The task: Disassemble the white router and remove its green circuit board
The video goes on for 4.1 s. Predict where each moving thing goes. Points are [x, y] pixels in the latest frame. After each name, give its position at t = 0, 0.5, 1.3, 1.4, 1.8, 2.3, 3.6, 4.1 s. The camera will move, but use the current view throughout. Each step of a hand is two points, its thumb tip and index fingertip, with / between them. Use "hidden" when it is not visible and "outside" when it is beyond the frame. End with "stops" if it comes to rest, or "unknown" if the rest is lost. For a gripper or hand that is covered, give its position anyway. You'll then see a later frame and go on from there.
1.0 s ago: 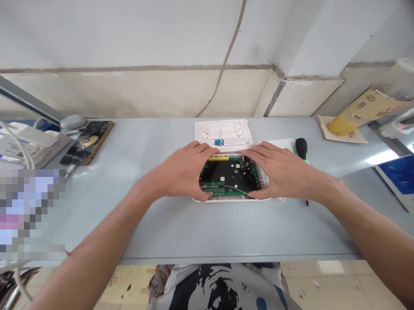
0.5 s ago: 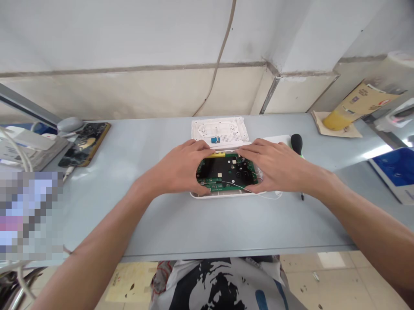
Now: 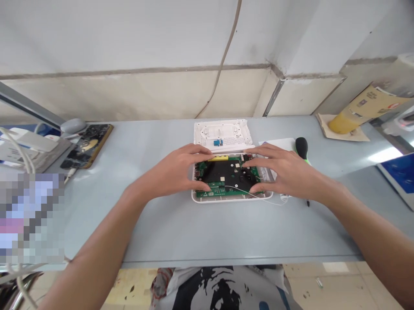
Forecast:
left hand: [214, 188]/[217, 160] [208, 168]/[213, 165] [219, 187]/[215, 166] [218, 198]/[220, 169] [209, 192]/[222, 183] [206, 197]/[216, 175] [201, 188]/[205, 171] [210, 195]/[216, 163]
right hand: [247, 188]/[243, 168] [249, 190]/[241, 173] [260, 183]/[249, 180] [260, 186]/[250, 184] [252, 187]/[246, 184] [250, 191]/[244, 162] [244, 158]/[244, 164] [243, 160]/[244, 166]

